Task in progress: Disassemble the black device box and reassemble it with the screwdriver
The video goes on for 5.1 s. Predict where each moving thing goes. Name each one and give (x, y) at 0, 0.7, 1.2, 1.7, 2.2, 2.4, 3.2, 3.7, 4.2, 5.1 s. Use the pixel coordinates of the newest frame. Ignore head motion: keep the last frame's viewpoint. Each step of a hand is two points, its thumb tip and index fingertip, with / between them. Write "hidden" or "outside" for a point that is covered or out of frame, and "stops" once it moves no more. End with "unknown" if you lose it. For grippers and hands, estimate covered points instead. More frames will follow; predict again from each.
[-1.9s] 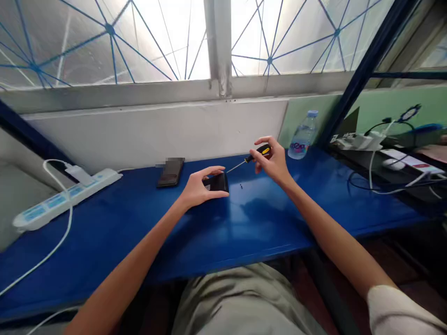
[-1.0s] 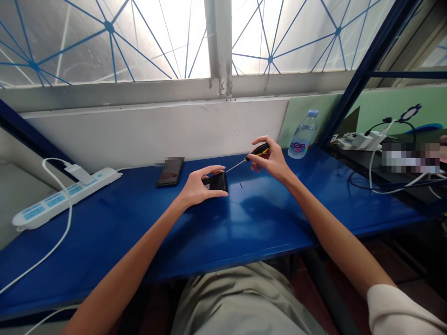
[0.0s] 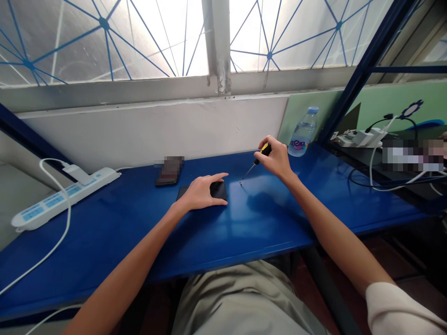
black device box: (208, 193) (209, 193) (208, 195) (208, 195) (209, 195) (208, 195) (209, 195) (208, 195) (210, 193) (213, 178)
black and yellow screwdriver: (257, 161) (256, 163) (251, 165) (250, 165) (249, 166) (250, 165) (250, 164) (250, 164) (251, 163) (253, 159)
left hand: (228, 203)/(228, 174) (231, 202)/(232, 177) (229, 192)/(229, 188) (229, 192)/(230, 189) (230, 192)/(230, 191) (230, 191)/(229, 191) (230, 189)/(228, 189) (232, 188)/(232, 177) (228, 203)/(230, 176) (224, 188)/(222, 164)
right hand: (258, 154)/(261, 151) (255, 157)/(258, 155) (247, 157)/(255, 155) (245, 158)/(254, 156) (245, 158)/(253, 157) (246, 158)/(254, 156) (247, 156)/(255, 155) (249, 156)/(256, 154) (250, 155)/(257, 153) (252, 150)/(260, 150)

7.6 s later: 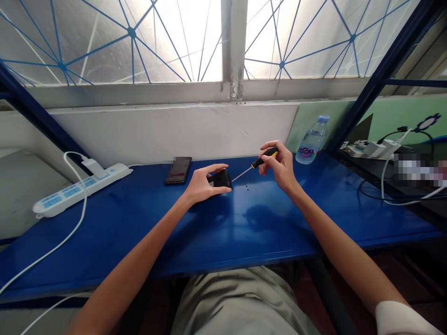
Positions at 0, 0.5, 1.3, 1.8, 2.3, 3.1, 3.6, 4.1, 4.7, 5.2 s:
black device box: (219, 181) (219, 180) (217, 179) (218, 179) (212, 191) (209, 194) (209, 187) stops
black and yellow screwdriver: (257, 164) (257, 164) (257, 164) (257, 164) (256, 180) (257, 187) (256, 186) stops
left hand: (231, 189)/(228, 167) (231, 189)/(228, 167) (231, 188)/(227, 167) (231, 188)/(227, 167) (233, 198)/(232, 180) (234, 202)/(234, 184) (231, 194)/(234, 174) stops
right hand: (262, 156)/(263, 150) (263, 151)/(264, 153) (263, 151)/(263, 151) (259, 151)/(264, 156) (255, 180)/(262, 176) (259, 187)/(264, 186) (257, 185)/(262, 188) (257, 179)/(267, 188) stops

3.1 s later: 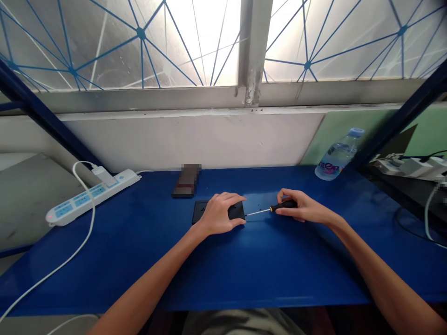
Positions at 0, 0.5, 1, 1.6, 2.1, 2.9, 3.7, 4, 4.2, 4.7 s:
left hand: (246, 223)/(247, 201) (243, 212)/(247, 191) (246, 212)/(249, 189) (244, 214)/(247, 189) (245, 211)/(249, 190) (245, 212)/(248, 192) stops
right hand: (277, 210)/(282, 207) (273, 206)/(279, 208) (273, 198)/(284, 209) (276, 195)/(282, 206) (277, 199)/(281, 207) (276, 202)/(282, 201) (275, 206)/(280, 201) (275, 200)/(279, 206) stops

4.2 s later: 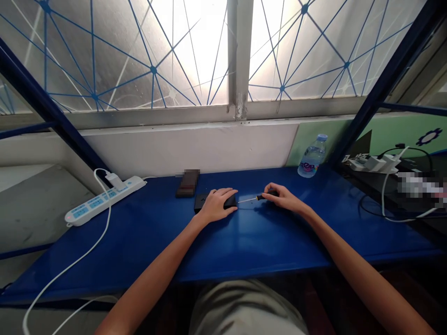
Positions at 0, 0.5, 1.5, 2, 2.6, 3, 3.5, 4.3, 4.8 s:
black device box: (216, 202) (216, 201) (217, 202) (222, 200) (218, 207) (221, 210) (221, 208) (232, 208) (233, 202)
black and yellow screwdriver: (260, 196) (260, 196) (261, 197) (276, 178) (281, 184) (275, 186) stops
left hand: (236, 206)/(239, 191) (237, 206)/(240, 190) (239, 205)/(240, 190) (229, 204)/(232, 182) (232, 200)/(227, 181) (230, 193)/(224, 183) (205, 201)/(230, 189) (218, 215)/(225, 197) (235, 212)/(231, 191)
right hand: (263, 194)/(266, 195) (262, 194)/(267, 199) (262, 201)/(265, 194) (276, 180)/(281, 180) (278, 176)/(285, 183) (275, 178)/(279, 186) (276, 177)/(279, 186) (272, 179)/(275, 187) (274, 178)/(275, 186)

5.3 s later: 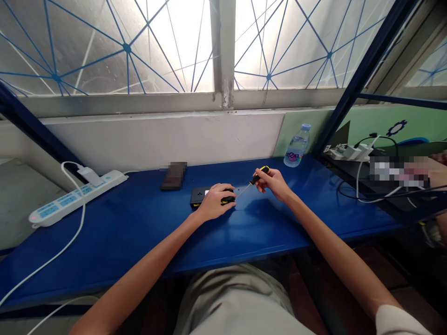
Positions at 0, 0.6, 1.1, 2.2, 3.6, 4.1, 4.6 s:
left hand: (236, 203)/(237, 200) (236, 201)/(236, 201) (236, 199)/(235, 201) (236, 199)/(236, 200) (236, 209)/(232, 187) (235, 203)/(229, 183) (235, 199)/(229, 181)
right hand: (256, 170)/(255, 178) (257, 169)/(255, 177) (257, 169)/(255, 177) (258, 170)/(256, 177) (264, 167)/(265, 165) (262, 168)/(264, 165) (259, 170)/(260, 168)

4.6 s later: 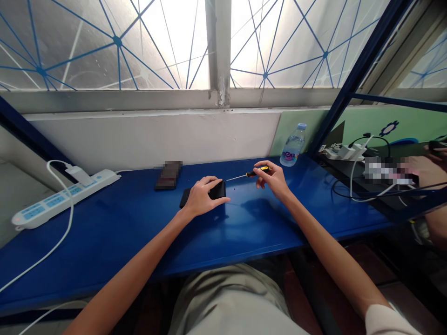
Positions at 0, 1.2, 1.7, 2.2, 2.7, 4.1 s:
black and yellow screwdriver: (251, 174) (250, 176) (250, 178) (249, 182) (249, 185) (248, 186)
left hand: (230, 199)/(224, 181) (229, 200)/(224, 182) (230, 202)/(225, 184) (230, 207)/(226, 189) stops
right hand: (255, 170)/(256, 168) (256, 172)/(255, 173) (254, 169)/(255, 176) (252, 179)/(256, 181) (251, 183)/(256, 186) (251, 187)/(255, 187)

